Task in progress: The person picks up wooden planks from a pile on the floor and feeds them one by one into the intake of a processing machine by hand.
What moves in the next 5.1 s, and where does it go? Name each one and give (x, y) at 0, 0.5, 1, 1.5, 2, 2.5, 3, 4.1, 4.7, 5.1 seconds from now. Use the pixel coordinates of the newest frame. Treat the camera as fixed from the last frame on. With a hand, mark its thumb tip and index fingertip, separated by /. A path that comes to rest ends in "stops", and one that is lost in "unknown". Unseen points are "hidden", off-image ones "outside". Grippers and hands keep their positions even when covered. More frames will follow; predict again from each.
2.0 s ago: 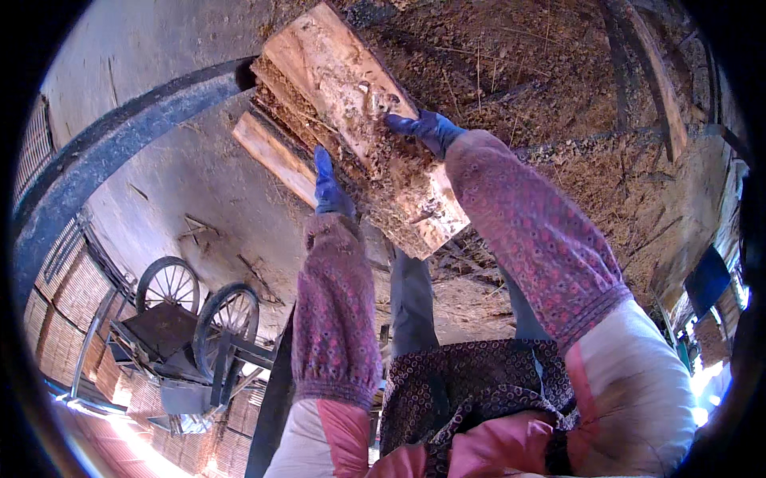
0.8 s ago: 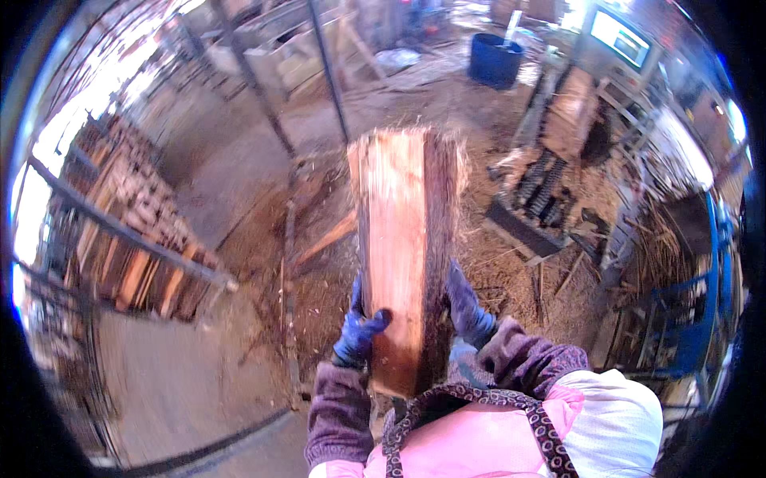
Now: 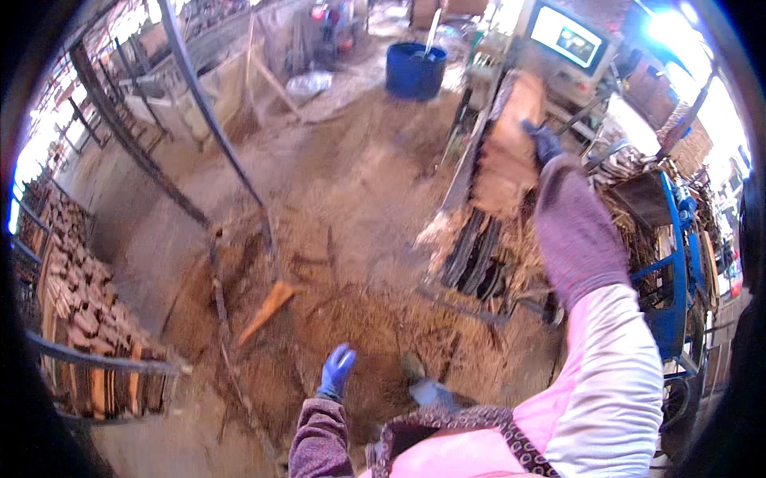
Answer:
stack of bark-edged planks: (509, 146) (425, 126) stops
tapered orange plank: (266, 312) (266, 312) (254, 332) (282, 362) (338, 349) (538, 323) (608, 266) (557, 289) (580, 332) (606, 305)
left hand: (352, 353)/(348, 344) (332, 460)/(333, 459) (366, 432)/(368, 429) (330, 408)/(336, 403) (314, 375)/(322, 383) (365, 338)/(364, 342) (572, 281)/(569, 286) (559, 298)/(544, 296) (598, 349)/(585, 355) (616, 327)/(611, 329)
right hand: (519, 118)/(534, 112) (353, 325)/(347, 305) (278, 312)/(268, 300) (295, 367)/(298, 363) (336, 359)/(333, 373) (515, 342)/(509, 344) (586, 302)/(580, 301) (627, 325)/(624, 327) (625, 328)/(622, 331) (621, 311)/(617, 313)

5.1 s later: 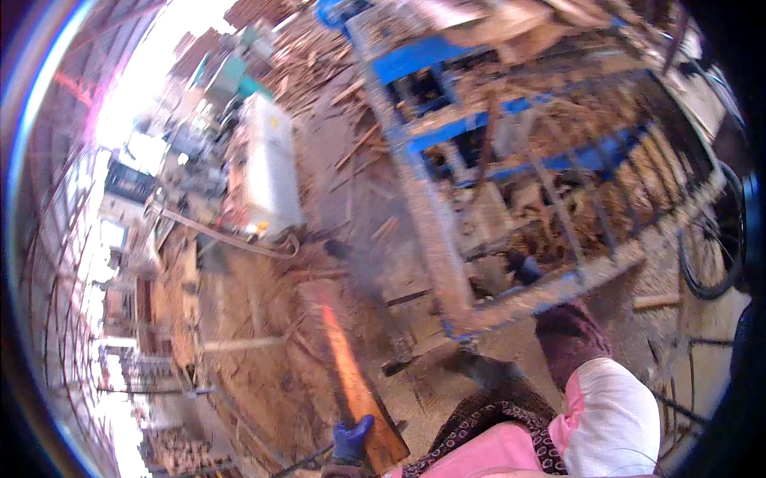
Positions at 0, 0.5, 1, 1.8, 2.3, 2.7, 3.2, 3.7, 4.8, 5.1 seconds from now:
tapered orange plank: (349, 376) (604, 248) (621, 142) (567, 81) hidden hidden hidden hidden hidden hidden
dark bark plank with orange stripe: hidden outside outside outside (668, 121) (633, 146) (587, 129) hidden hidden hidden
wide bark-edged orange plank: hidden outside outside outside outside outside outside (607, 45) (650, 135) (619, 97)
left hand: (368, 420)/(364, 420) (601, 284)/(590, 264) (640, 242)/(621, 184) (586, 108)/(563, 107) (691, 171)/(683, 169) (684, 218)/(653, 173) (622, 195)/(604, 157) (639, 62)/(647, 71) (667, 212)/(658, 158) (646, 165)/(622, 119)
right hand: (524, 282)/(519, 287) (624, 333)/(624, 284) (644, 182)/(626, 158) outside (709, 211)/(697, 180) (666, 176)/(646, 159) (643, 60)/(641, 28) (692, 138)/(685, 100) (672, 125)/(664, 104) (646, 44)/(637, 16)

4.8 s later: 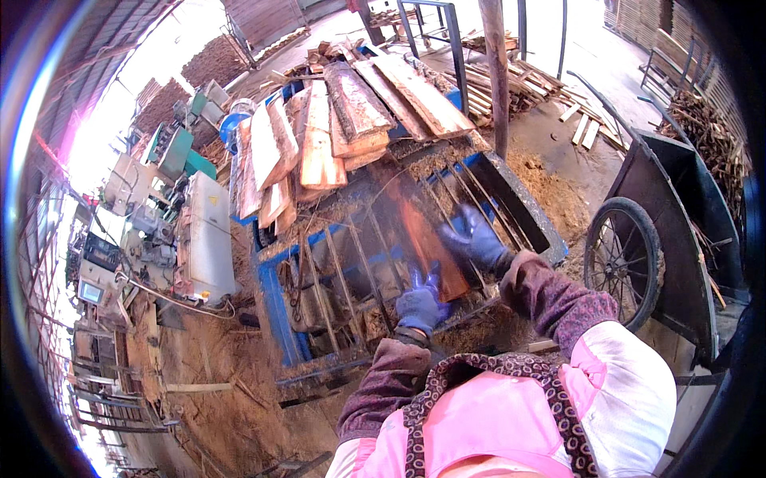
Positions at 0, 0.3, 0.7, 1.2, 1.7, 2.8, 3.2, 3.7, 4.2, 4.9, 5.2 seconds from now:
wide bark-edged orange plank: (425, 241) (408, 206) (386, 176) hidden hidden hidden hidden hidden hidden hidden hidden
long pale bark-edged plank: (425, 94) (416, 90) (457, 152) (434, 262) (392, 238) hidden hidden hidden hidden hidden hidden
pale plank with dark bark back: (393, 99) (393, 99) (393, 99) (393, 99) (393, 99) (440, 267) (407, 240) (385, 224) (380, 205) hidden hidden
reddish bark-edged plank: (356, 102) (356, 102) (356, 102) (356, 102) (356, 102) (356, 102) (356, 102) (356, 102) (335, 98) (413, 273) (403, 258)
left hand: (450, 301)/(434, 259) (436, 261)/(416, 224) (442, 188)/(457, 186) (451, 300)/(441, 291) (427, 315)/(397, 272) (437, 265)/(444, 261) (437, 313)/(410, 273) (416, 306)/(400, 270) (402, 248)/(378, 228) (447, 331)/(401, 292) (432, 320)/(386, 282)
right hand: (443, 230)/(451, 204) (451, 139)/(445, 110) (474, 241)/(478, 222) (459, 303)/(453, 291) (409, 259)/(410, 249) (480, 294)/(466, 289) (424, 268)/(415, 258) (407, 278)/(414, 240) (356, 130)/(380, 97) (432, 297)/(429, 270) (422, 283)/(419, 262)

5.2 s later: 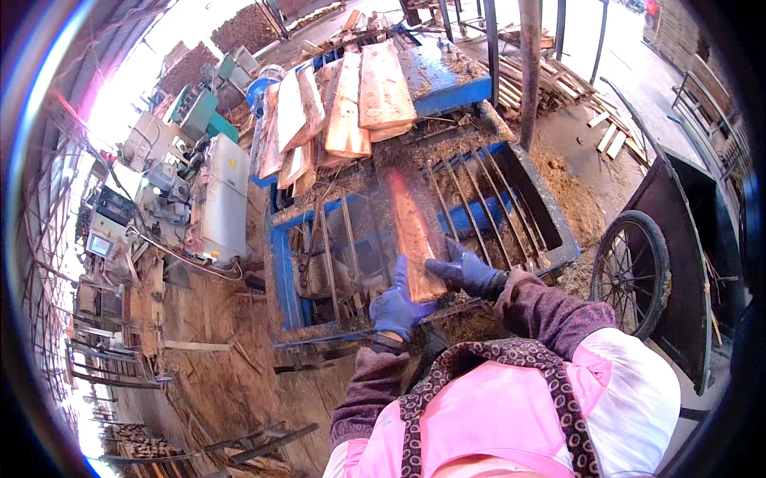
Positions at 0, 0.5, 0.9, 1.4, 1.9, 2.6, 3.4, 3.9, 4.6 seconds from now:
reddish bark-edged plank: (415, 234) (403, 186) (386, 156) hidden hidden hidden hidden hidden hidden
broad sawdust-covered plank: (385, 86) (377, 88) (378, 88) (396, 85) (407, 89) (425, 237) (412, 208) hidden hidden
pale orange bark-edged plank: (391, 131) (391, 131) (391, 131) (391, 131) (391, 131) (391, 131) (391, 131) (427, 119) (430, 230)
left hand: (436, 301)/(396, 256) (416, 228)/(395, 212) (401, 178)/(419, 180) (402, 185)/(424, 184) (408, 162)/(433, 162) (420, 260)/(419, 247) (427, 258)/(413, 218) (416, 167)/(430, 160) (438, 266)/(434, 260)
right hand: (431, 262)/(430, 241) (408, 106)/(411, 119) (415, 126)/(427, 109) (444, 108)/(443, 105) (450, 114)/(445, 110) (463, 269)/(457, 253) (399, 141)/(401, 141) (447, 177)/(437, 158) (463, 281)/(466, 264)

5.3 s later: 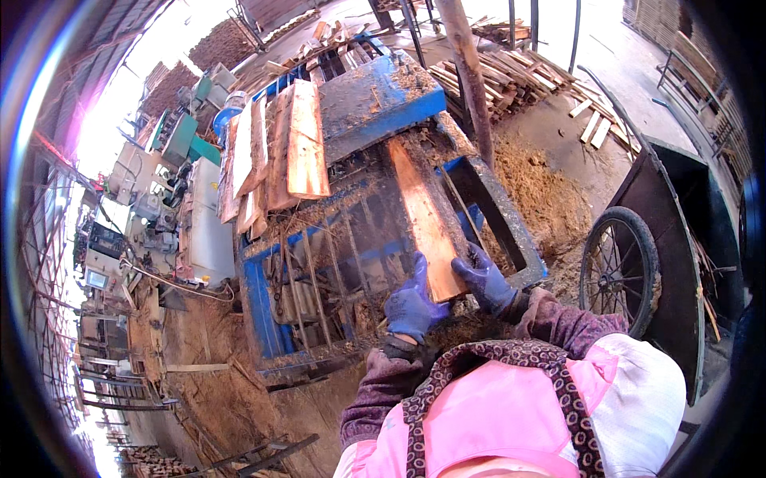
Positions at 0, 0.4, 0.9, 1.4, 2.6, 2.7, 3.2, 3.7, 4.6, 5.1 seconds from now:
pale orange bark-edged plank: (426, 217) (421, 195) (402, 161) hidden hidden hidden hidden hidden hidden hidden
cream plank with brown streak: (306, 140) (306, 140) (304, 141) (371, 239) (362, 188) (358, 179) hidden hidden hidden hidden
reddish-brown flat plank: (279, 153) (279, 153) (279, 153) (279, 153) (287, 131) (287, 160) (385, 261) (364, 250) (339, 185) hidden
narrow bark-backed plank: hidden hidden hidden hidden hidden hidden (289, 134) (289, 134) (286, 120) (364, 255)
left hand: (448, 302)/(419, 254) (436, 267)/(414, 230) (323, 182)/(326, 183) (405, 329)/(394, 301) (298, 190)/(296, 167) (299, 211)/(288, 189) (422, 350)/(384, 309) (395, 325)/(363, 288) (308, 165)/(307, 144) (410, 351)/(377, 312)
right hand: (455, 264)/(458, 246) (446, 241)/(439, 219) (424, 212)/(434, 187) (396, 282)/(394, 269) (384, 222)/(390, 202) (382, 226)/(388, 209) (394, 300)/(392, 291) (379, 288)/(381, 266) (374, 243)/(382, 222) (396, 303)/(395, 291)

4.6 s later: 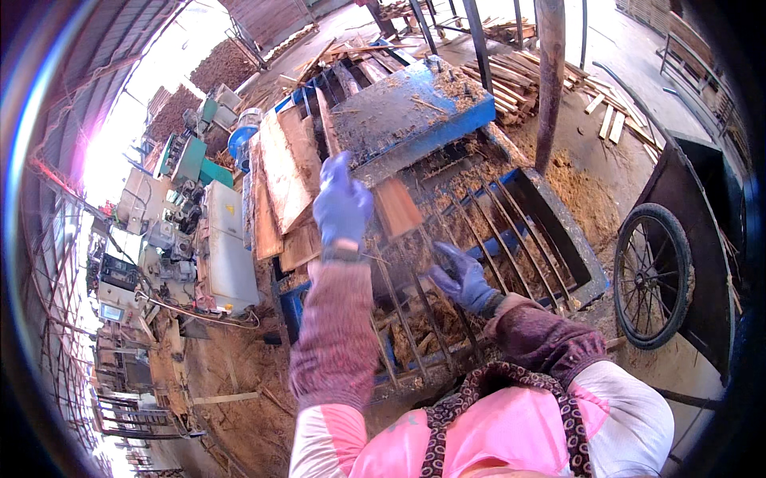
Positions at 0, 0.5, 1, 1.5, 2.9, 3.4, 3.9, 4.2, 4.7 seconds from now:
narrow bark-backed plank: (329, 131) (437, 285) (429, 277) (403, 237) hidden hidden hidden hidden hidden
thick pale-faced plank: (285, 167) (285, 167) (285, 167) (285, 167) (441, 287) (421, 265) (406, 216) (387, 196) hidden
flat salmon-colored plank: hidden (319, 160) (319, 160) (319, 160) (319, 160) (319, 160) (319, 160) (318, 160) (441, 300)
left hand: (358, 183)/(354, 159) (486, 379)/(450, 344) (459, 353)/(432, 315) (401, 257)/(377, 227) (475, 364)/(436, 331) (442, 338)/(415, 309) (355, 210)/(364, 206) (364, 204)/(346, 195) (467, 372)/(454, 341)
right hand: (437, 267)/(442, 243) (469, 331)/(463, 317) (453, 318)/(452, 293) (435, 278)/(440, 247) (455, 317)/(449, 302) (446, 327)/(454, 289) (433, 282)/(439, 250) (433, 282)/(435, 253) (456, 330)/(451, 324)

